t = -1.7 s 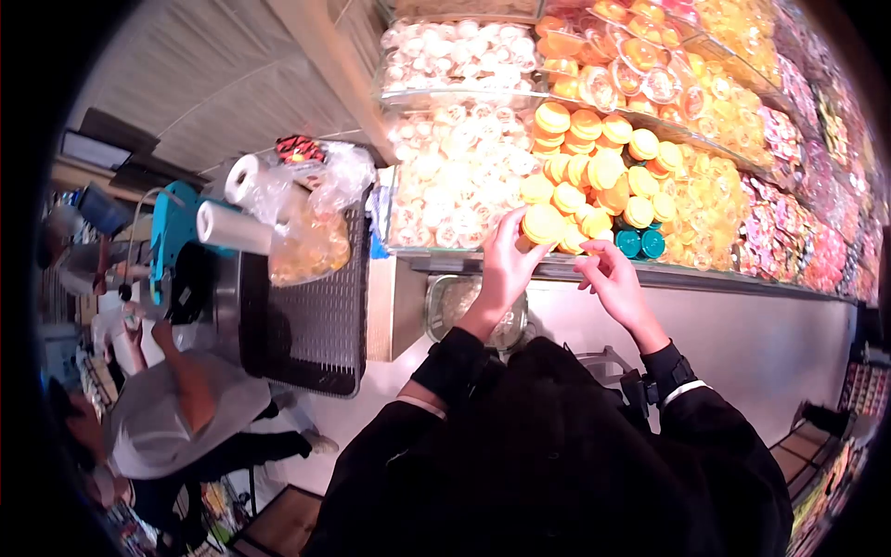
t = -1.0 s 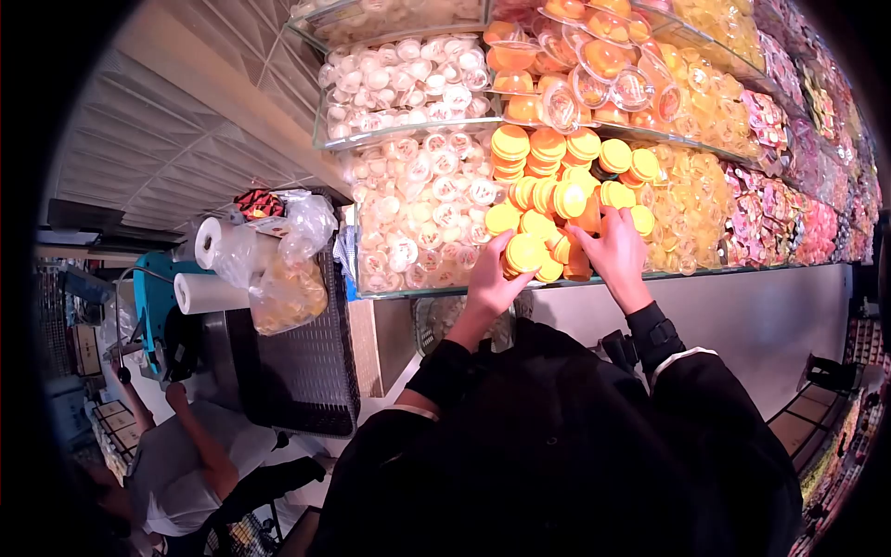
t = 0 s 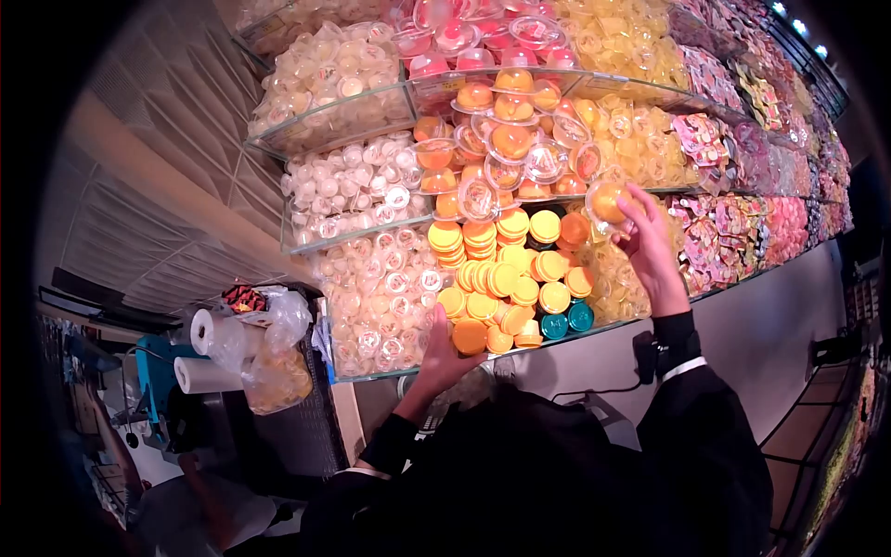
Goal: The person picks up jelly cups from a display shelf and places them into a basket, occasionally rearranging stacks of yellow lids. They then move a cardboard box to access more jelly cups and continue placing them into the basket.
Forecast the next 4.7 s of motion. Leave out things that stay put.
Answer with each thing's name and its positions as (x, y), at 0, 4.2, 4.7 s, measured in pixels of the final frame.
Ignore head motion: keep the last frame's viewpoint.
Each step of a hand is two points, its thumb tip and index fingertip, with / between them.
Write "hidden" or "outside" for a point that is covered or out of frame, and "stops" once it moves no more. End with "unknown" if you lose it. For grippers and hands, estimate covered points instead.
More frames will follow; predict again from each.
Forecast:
orange jelly cup: (607, 202) (580, 128) (580, 128)
right hand: (623, 197)/(625, 183) (583, 488)/(577, 493) (528, 504)/(525, 501)

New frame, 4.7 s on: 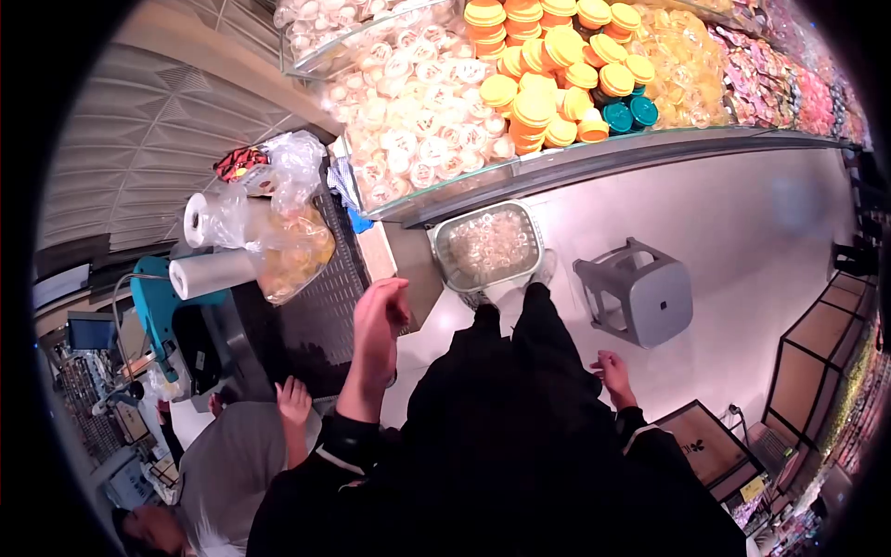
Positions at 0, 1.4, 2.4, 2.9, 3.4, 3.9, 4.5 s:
left hand: (391, 281)/(405, 280) (385, 17)/outside outside outside outside outside outside
right hand: (601, 351)/(596, 350) (646, 269)/(639, 268) (622, 330)/(614, 333) (622, 345)/(615, 345) (626, 326)/(617, 327) (623, 319)/(615, 320) (650, 324)/(642, 329)

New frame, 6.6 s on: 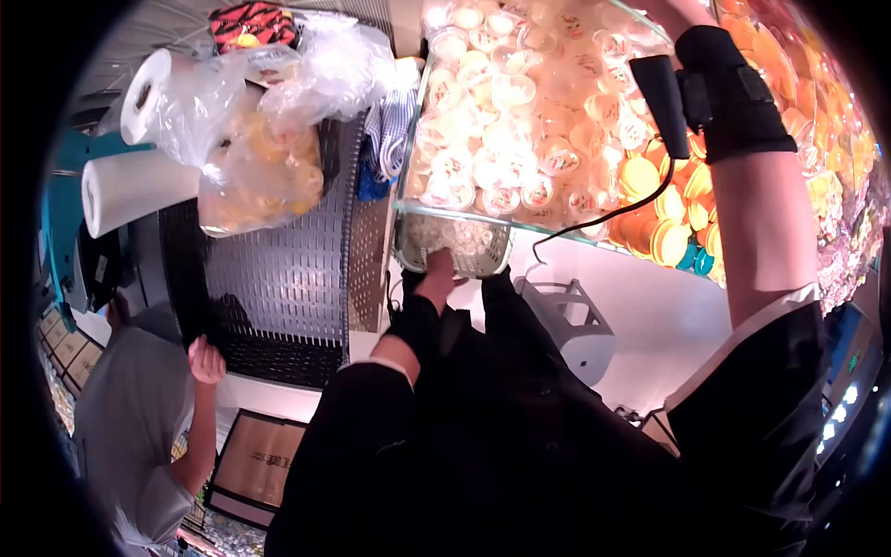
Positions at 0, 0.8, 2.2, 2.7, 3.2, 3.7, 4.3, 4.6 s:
handful of white jelly cups: hidden outside outside outside (624, 223) hidden hidden hidden
left hand: (458, 249)/(455, 242) outside outside unknown
right hand: outside outside (650, 329)/(632, 319) (650, 329)/(634, 318) (642, 325)/(627, 315) (620, 339)/(606, 333) (727, 92)/(720, 71) outside

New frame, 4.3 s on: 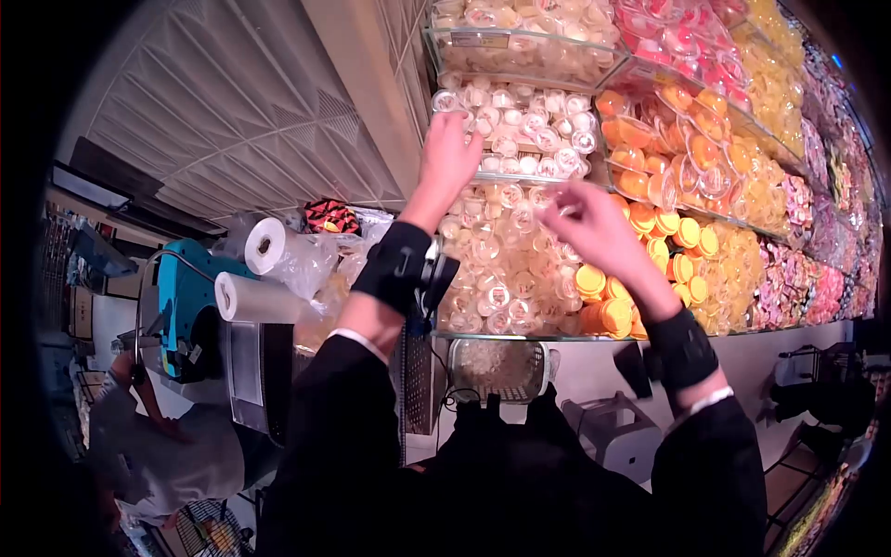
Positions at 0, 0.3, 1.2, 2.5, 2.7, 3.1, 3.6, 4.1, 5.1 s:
left hand: (479, 135)/(468, 119) (497, 145)/(486, 104) (499, 131)/(480, 102) unknown
right hand: (548, 213)/(558, 196) (534, 153)/(567, 124) (512, 161)/(527, 148) unknown

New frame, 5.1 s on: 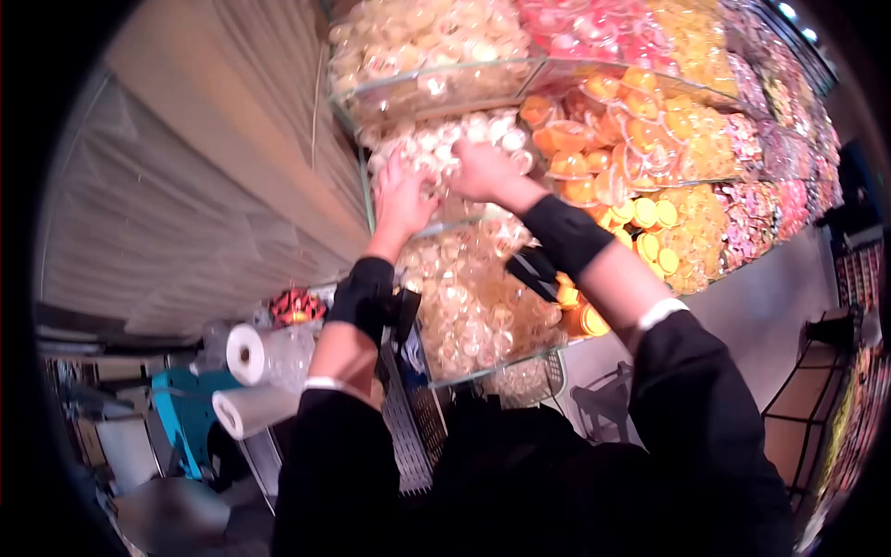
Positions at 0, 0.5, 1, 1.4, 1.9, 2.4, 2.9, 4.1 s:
handful of white jelly cups: (457, 160) (476, 157) (591, 415) hidden hidden hidden hidden hidden
handful of white jelly cups: (397, 167) (402, 165) (391, 172) (576, 331) hidden hidden hidden hidden
handful of white jelly cups: hidden hidden hidden hidden hidden hidden (471, 137) (491, 141)
left hand: (435, 198)/(431, 176) (418, 193)/(427, 170) (411, 175)/(400, 152) (573, 341)/(588, 312) (581, 384)/(578, 380) (426, 159)/(397, 134) (437, 171)/(416, 134) (445, 162)/(427, 137)
right hand: (442, 187)/(462, 166) (460, 158)/(471, 152) (593, 395)/(584, 395) (583, 406)/(575, 403) (604, 421)/(594, 417) (480, 209)/(494, 163) (459, 150)/(475, 121) (471, 137)/(500, 121)

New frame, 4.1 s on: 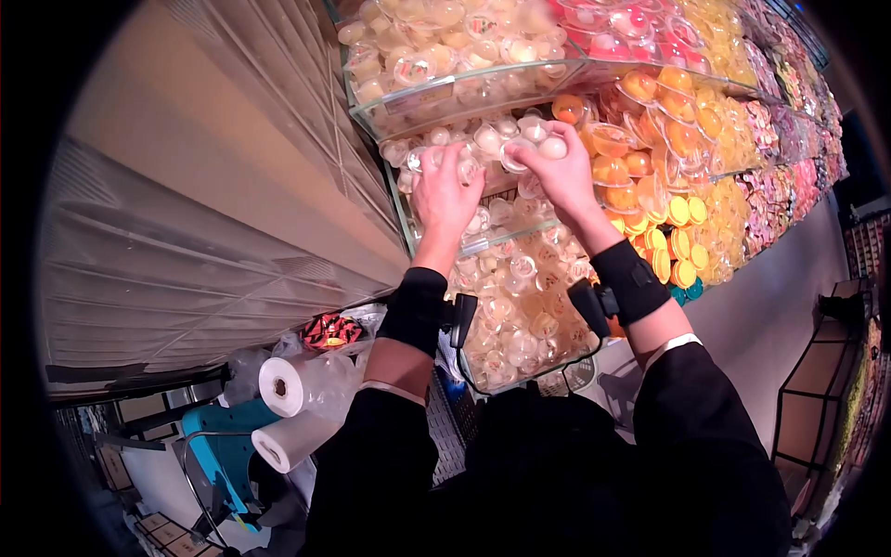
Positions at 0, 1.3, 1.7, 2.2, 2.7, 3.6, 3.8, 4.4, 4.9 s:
handful of white jelly cups: (535, 149) (613, 383) hidden hidden hidden hidden hidden hidden hidden
handful of white jelly cups: (454, 164) (597, 310) (591, 389) hidden hidden hidden hidden hidden hidden
left hand: (482, 172)/(461, 145) (618, 274)/(598, 246) (594, 386)/(593, 387) (578, 377)/(576, 376) (429, 173)/(407, 144) (454, 161)/(422, 154) (453, 152)/(417, 149) (454, 138)/(415, 139) (472, 125)/(430, 127)
right hand: (515, 147)/(540, 127) (621, 382)/(611, 384) (637, 410)/(631, 413) (637, 414)/(632, 416) (522, 216)/(527, 181) (474, 165)/(499, 125) (478, 156)/(501, 122) (477, 146)/(486, 120) (482, 138)/(491, 118)

